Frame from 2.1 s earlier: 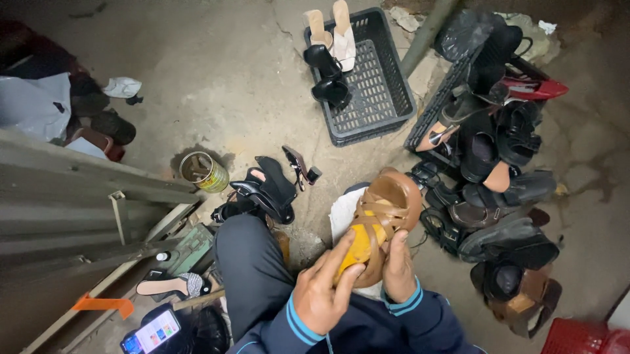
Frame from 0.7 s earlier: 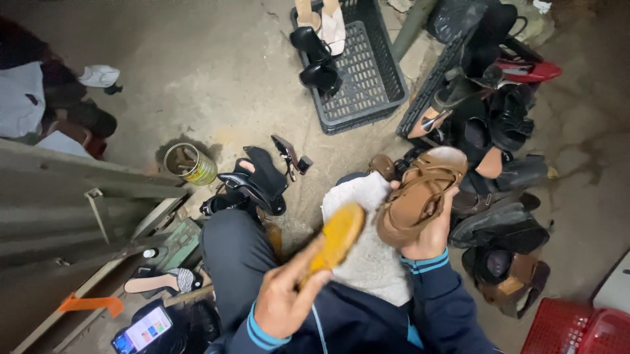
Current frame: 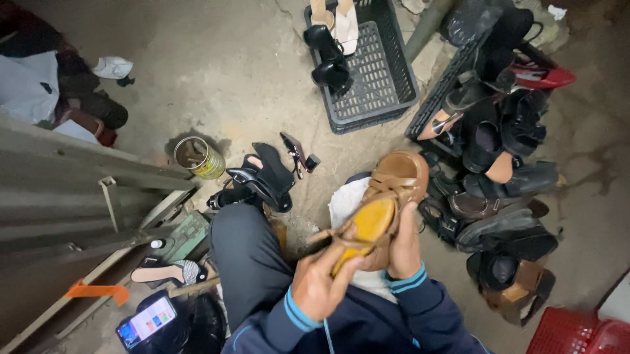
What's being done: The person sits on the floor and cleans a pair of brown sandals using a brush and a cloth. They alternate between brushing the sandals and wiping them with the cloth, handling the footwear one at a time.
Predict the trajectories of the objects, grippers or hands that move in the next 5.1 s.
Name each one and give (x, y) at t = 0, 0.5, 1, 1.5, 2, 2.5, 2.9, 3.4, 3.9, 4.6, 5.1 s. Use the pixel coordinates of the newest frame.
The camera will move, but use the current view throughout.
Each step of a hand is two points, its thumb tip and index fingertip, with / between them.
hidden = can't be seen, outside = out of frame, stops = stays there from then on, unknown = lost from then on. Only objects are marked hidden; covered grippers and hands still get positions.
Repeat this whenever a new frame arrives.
yellow wooden shoe brush: (366, 228) (373, 235) (373, 248) (312, 265) (372, 223) (337, 195) (360, 212) (343, 195) (374, 224) (365, 209) (364, 210)
brown strappy sandal: (390, 202) (406, 198) (397, 202) (403, 211) (361, 239) (360, 229) (363, 245) (367, 232) (369, 245) (372, 243) (379, 241)
left hand: (358, 264)/(357, 247) (364, 268)/(362, 242) (361, 272)/(362, 245) (300, 295)/(298, 257) (359, 233)/(349, 198) (348, 221)/(331, 185) (359, 228)/(341, 190) (352, 223)/(335, 186) (365, 237)/(349, 200) (362, 229)/(352, 190) (354, 226)/(342, 192)
right hand: (417, 203)/(387, 191) (430, 199)/(402, 179) (419, 200)/(385, 194) (404, 206)/(402, 177) (361, 230)/(374, 199) (356, 231)/(370, 211) (362, 233)/(372, 205) (364, 230)/(371, 207) (368, 232)/(378, 197) (372, 232)/(383, 213) (374, 235)/(390, 205)

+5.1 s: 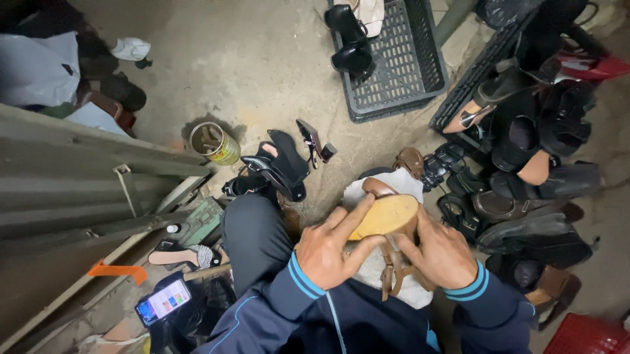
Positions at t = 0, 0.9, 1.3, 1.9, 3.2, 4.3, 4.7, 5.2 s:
yellow wooden shoe brush: (384, 216) (363, 194) (375, 214) (421, 256) (375, 199) (373, 199) (370, 196) (356, 184)
brown strappy sandal: (398, 246) (407, 227) (422, 224) (456, 276) (418, 233) (415, 232) (414, 229) (407, 221)
left hand: (372, 233)/(361, 195) (366, 214)/(356, 174) (375, 237)/(362, 185) (415, 280)/(404, 230) (373, 222)/(365, 182) (376, 225)/(364, 183) (373, 215)/(359, 178) (367, 210)/(349, 174)
right hand: (393, 239)/(412, 207) (405, 225)/(411, 186) (418, 223)/(451, 197) (456, 293)/(459, 248) (432, 263)/(441, 230) (426, 256)/(436, 223) stops

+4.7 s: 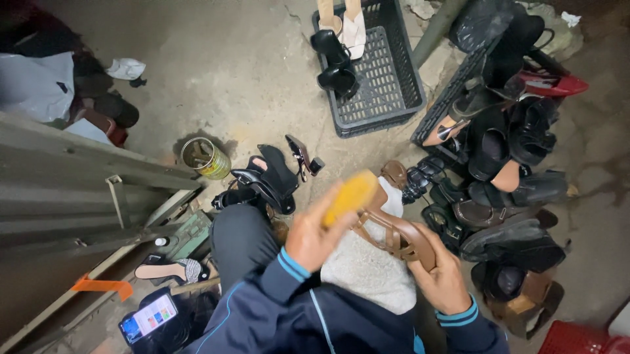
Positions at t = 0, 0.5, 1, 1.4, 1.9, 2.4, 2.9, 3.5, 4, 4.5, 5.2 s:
yellow wooden shoe brush: (349, 199) (337, 188) (360, 207) (353, 216) (348, 191) (356, 218) (411, 262) (362, 202) (353, 193) (273, 188) (234, 227)
brown strappy sandal: (394, 231) (388, 223) (393, 222) (368, 187) (374, 198) (405, 213) (431, 252) (424, 250) (414, 224) (416, 216) (362, 113)
left hand: (352, 216)/(339, 181) (347, 212)/(330, 179) (361, 228)/(349, 189) (351, 225)/(339, 195) (354, 206)/(341, 178) (366, 259)/(345, 202) (409, 290)/(404, 235) (368, 227)/(358, 192) (357, 212)/(343, 179) (278, 205)/(261, 179) (245, 236)/(213, 223)
right hand: (410, 256)/(417, 222) (408, 255)/(416, 222) (401, 251)/(410, 204) (357, 215)/(377, 167) (361, 214)/(383, 172) (381, 243)/(426, 194) (428, 293)/(462, 243) (431, 279)/(464, 237) (439, 249)/(440, 234) (452, 235)/(425, 228) (371, 108)/(359, 124)

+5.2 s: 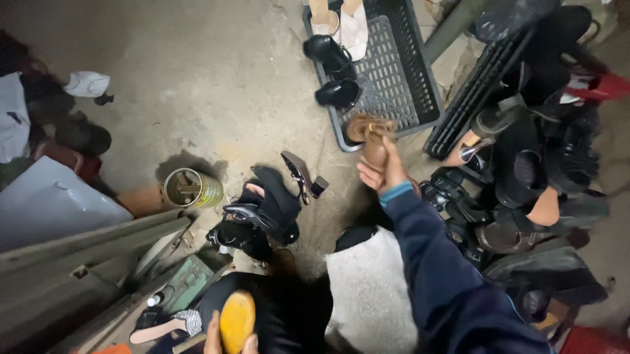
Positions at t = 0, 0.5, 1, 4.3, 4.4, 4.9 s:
yellow wooden shoe brush: (237, 321) (236, 326) (236, 331) (197, 265) stops
brown strappy sandal: (371, 136) (355, 124) stops
brown strappy sandal: (411, 199) (411, 199) (407, 207) hidden (386, 259) (367, 282)
right hand: (385, 139)/(369, 150) (348, 182)/(353, 183) (395, 233)/(411, 229) unknown

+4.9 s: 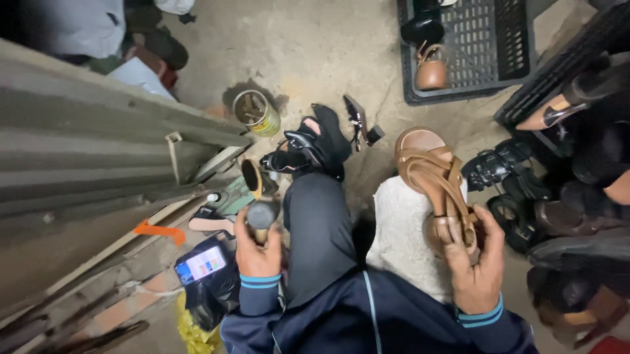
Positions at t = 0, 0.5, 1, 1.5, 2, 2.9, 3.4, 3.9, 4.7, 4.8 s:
brown strappy sandal: (436, 192) (425, 211) (428, 207) (429, 210) (429, 214) (403, 193) (400, 188) (413, 185) (459, 215) (455, 222)
hammer with wooden handle: (261, 218) (405, 238) (397, 216) (410, 197) (426, 205) (438, 208) (446, 240) (463, 270) (435, 218) (429, 227)
left hand: (276, 228)/(250, 209) (417, 258)/(390, 207) (403, 237)/(362, 198) (420, 219)/(388, 167) (424, 223)/(393, 175) (437, 226)/(410, 176) (457, 267)/(425, 203) (473, 296)/(447, 228) (442, 245)/(418, 190) (438, 250)/(424, 195)
right hand: (449, 241)/(478, 208) (422, 258)/(462, 214) (424, 250)/(458, 213) (422, 248)/(456, 212) (416, 245)/(447, 207) (411, 233)/(445, 197) (420, 236)/(441, 197) (441, 238)/(455, 202) (453, 257)/(499, 231) (453, 258)/(501, 231)

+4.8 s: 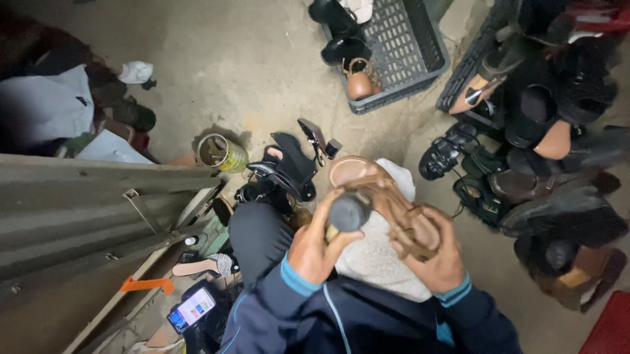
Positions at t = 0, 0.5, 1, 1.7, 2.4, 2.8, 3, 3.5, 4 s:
brown strappy sandal: (388, 204) (397, 211) (403, 217) (394, 215) (393, 216) (389, 215) (391, 217) (375, 205) (369, 199)
hammer with wooden handle: (348, 213) (320, 200) (347, 201) (314, 173) (339, 174) (338, 173) (359, 178) (346, 172) (342, 170)
left hand: (361, 232)/(336, 186) (327, 220)/(303, 183) (343, 221)/(331, 184) (317, 199)/(317, 190) (336, 194)/(329, 196) (333, 191)/(330, 199) (350, 192)/(347, 191) (338, 188)/(336, 186) (340, 190)/(334, 200)
right hand: (395, 238)/(427, 202) (407, 255)/(437, 217) (414, 263)/(439, 220) (399, 255)/(426, 215) (396, 253)/(422, 212) (395, 252)/(423, 211) (393, 250)/(419, 208) (377, 237)/(398, 193) (371, 230)/(389, 186)

